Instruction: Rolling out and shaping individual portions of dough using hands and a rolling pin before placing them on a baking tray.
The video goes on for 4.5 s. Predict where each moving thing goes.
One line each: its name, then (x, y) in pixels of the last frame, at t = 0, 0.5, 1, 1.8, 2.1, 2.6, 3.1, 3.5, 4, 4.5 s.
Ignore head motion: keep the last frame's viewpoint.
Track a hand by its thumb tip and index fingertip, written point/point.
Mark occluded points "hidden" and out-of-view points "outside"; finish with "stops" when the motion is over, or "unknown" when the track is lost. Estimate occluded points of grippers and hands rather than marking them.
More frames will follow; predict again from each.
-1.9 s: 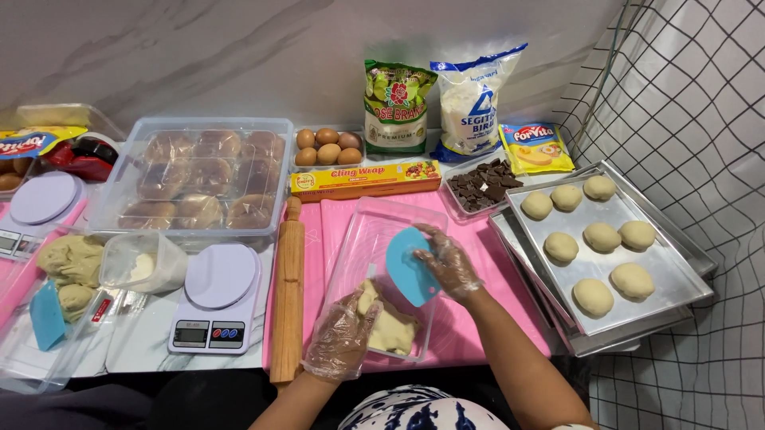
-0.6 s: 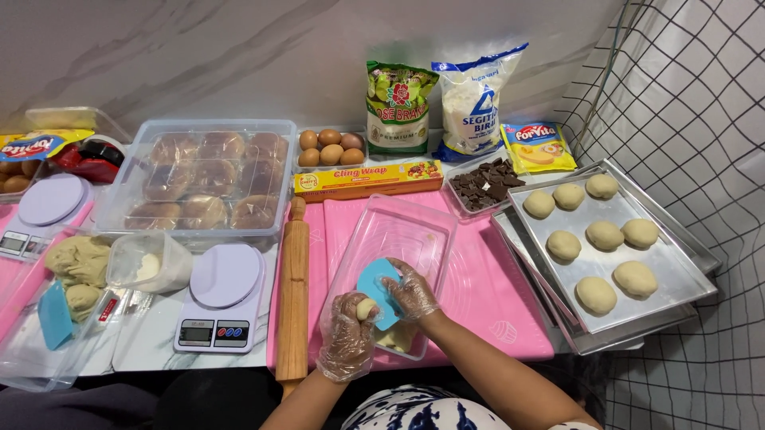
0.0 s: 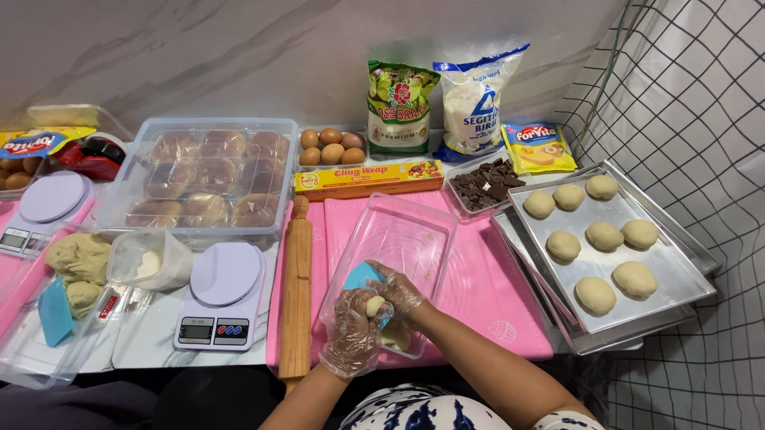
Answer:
blue plastic dough scraper: (365, 284) (373, 304) (371, 309) (368, 310) (371, 293) (476, 285) (480, 302) (496, 297) stops
hand-sized portion of pale dough: (374, 307) (357, 311) (358, 311) (349, 307) (312, 293) (294, 287) (338, 289) (370, 298) (453, 298) (456, 303)
left hand: (379, 306)/(375, 297) (361, 309)/(358, 300) (360, 309)/(358, 305) (354, 309)/(343, 292) (304, 292)/(307, 275) (315, 286)/(308, 283) (357, 309)/(341, 274) (382, 320)/(375, 282) (350, 287)/(324, 264) (335, 284)/(339, 296)
right hand: (367, 282)/(367, 261) (363, 290)/(361, 271) (357, 295)/(352, 276) (361, 292)/(354, 271) (380, 278)/(384, 246) (481, 273)/(484, 247) (478, 290)/(484, 263) (421, 308)/(420, 277) (445, 292)/(443, 284) (450, 290)/(450, 288)

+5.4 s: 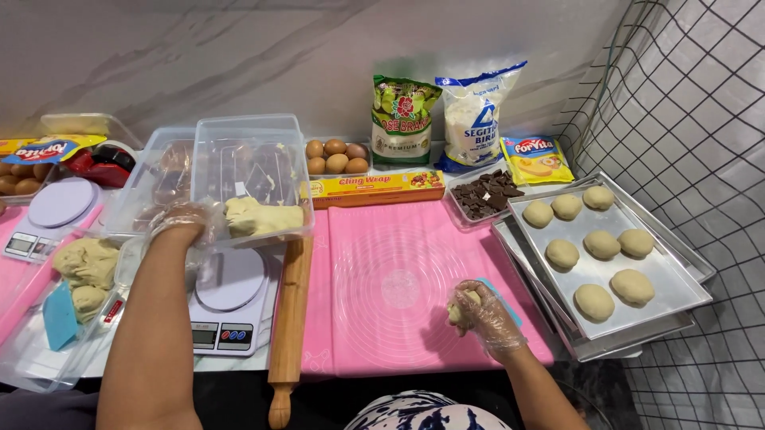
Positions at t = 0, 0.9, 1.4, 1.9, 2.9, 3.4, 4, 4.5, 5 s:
hand-sized portion of pale dough: (463, 307) (441, 291) (412, 299) (418, 295) (409, 308) (371, 329) (196, 287) (219, 275) (217, 280)
left hand: (200, 217)/(194, 217) (220, 181)/(211, 167) (231, 319)/(212, 296) (227, 336)/(209, 305) (349, 333)/(331, 292) (392, 345)/(381, 311) (219, 298)/(188, 278) (237, 283)/(216, 266) (122, 325)/(140, 290)
right hand: (459, 294)/(459, 288) (443, 305)/(444, 277) (419, 311)/(416, 283) (426, 307)/(425, 279) (419, 321)/(416, 293) (396, 340)/(387, 315) (429, 304)/(425, 289) (432, 304)/(429, 288) (436, 302)/(433, 286)

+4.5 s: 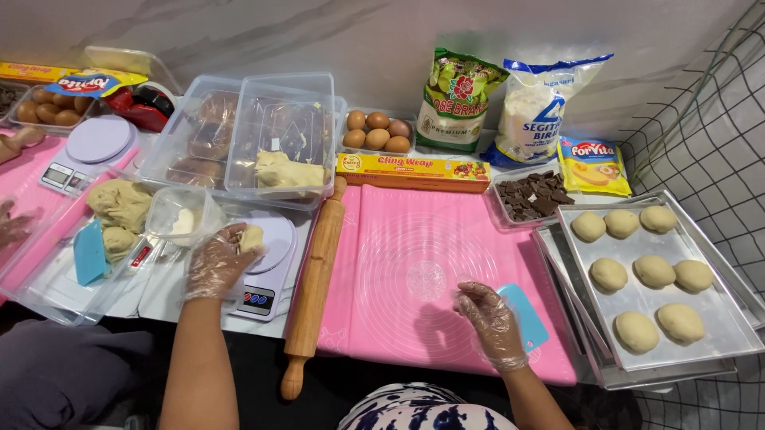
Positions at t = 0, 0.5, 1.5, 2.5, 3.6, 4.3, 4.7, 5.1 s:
left hand: (265, 249)/(246, 228) (151, 272)/(169, 239) (241, 211)/(248, 196) (263, 171)/(272, 165) (256, 165)/(245, 140) (258, 189)/(243, 190) (253, 179)/(253, 181) (239, 193)/(263, 167)

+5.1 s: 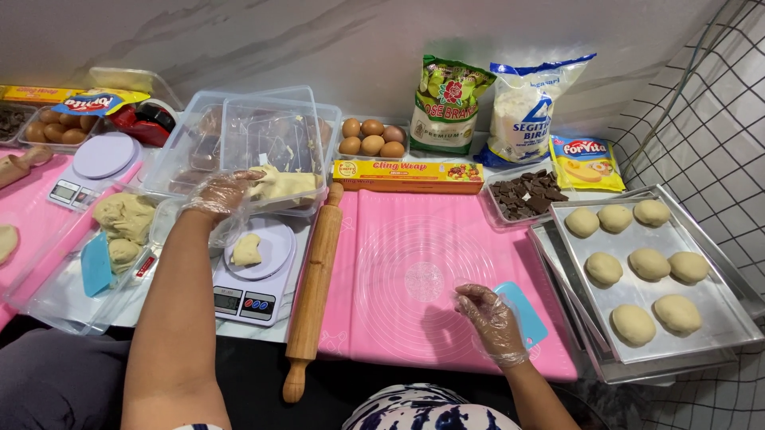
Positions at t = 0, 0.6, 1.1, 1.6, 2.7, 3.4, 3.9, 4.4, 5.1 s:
hand-sized portion of pale dough: (246, 251) (246, 251) (246, 251) (246, 251) (246, 251) (246, 251) (251, 250) (252, 239) (351, 284)
small scrap of pale dough: (256, 177) (254, 178) (241, 168) (213, 137) (250, 244) (250, 244) hidden hidden hidden
left hand: (238, 202)/(261, 176) (256, 175)/(255, 172) (240, 162)/(226, 146) (205, 140)/(199, 128) (221, 230)/(223, 225) (171, 230)/(178, 233) (256, 243)/(231, 220) (234, 240)/(251, 241) (324, 264)/(352, 262)

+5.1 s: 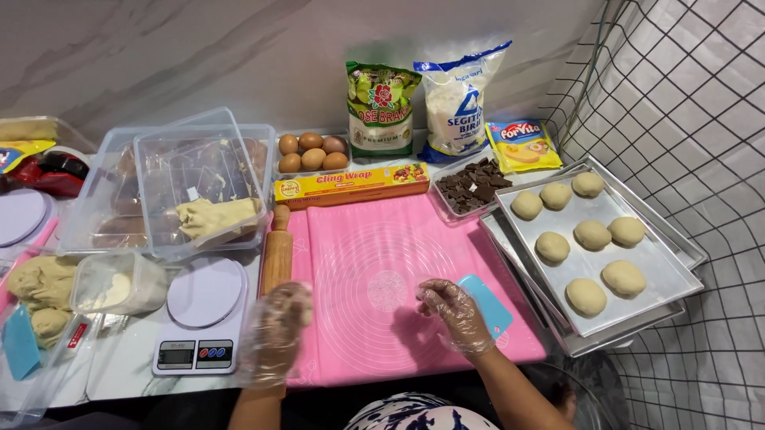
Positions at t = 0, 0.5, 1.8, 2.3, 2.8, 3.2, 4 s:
hand-sized portion of pale dough: (304, 313) (368, 307) hidden hidden (387, 300) (379, 313) (390, 292)
left hand: (272, 298)/(302, 290) (307, 307)/(316, 292) (302, 313)/(315, 327) (309, 311)/(313, 322) (306, 321)/(313, 320) (311, 313)/(318, 323) (329, 293)/(322, 323)
right hand: (425, 297)/(420, 288) (390, 299)/(387, 278) (374, 301)/(367, 280) (380, 281)/(384, 269) (379, 287)/(381, 261) (366, 318)/(371, 303) (388, 290)/(393, 264)

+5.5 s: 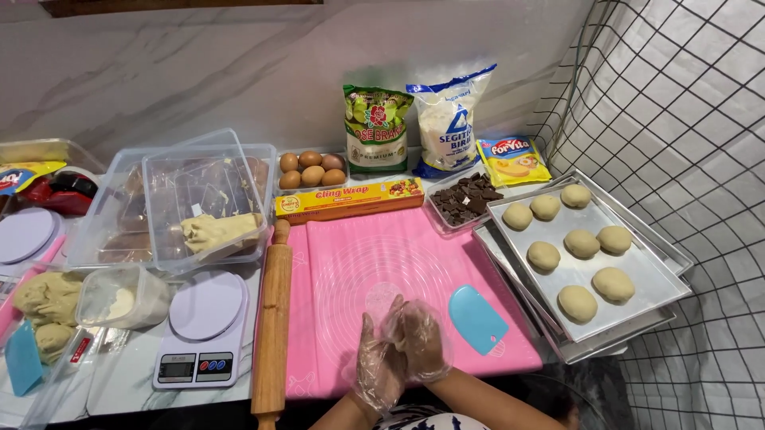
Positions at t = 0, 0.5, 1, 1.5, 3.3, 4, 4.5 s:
hand-sized portion of pale dough: hidden hidden (403, 323) hidden (376, 337) hidden hidden
left hand: (363, 314)/(403, 297) (352, 342)/(360, 314) (341, 314)/(363, 286) (344, 323)/(365, 317) (350, 299)/(395, 294) (346, 301)/(376, 279) (356, 323)/(363, 305)
right hand: (405, 309)/(394, 337) (372, 336)/(371, 298) (398, 314)/(382, 318) (357, 354)/(355, 321) (377, 309)/(384, 274) (412, 322)/(394, 302) (375, 331)/(369, 315)

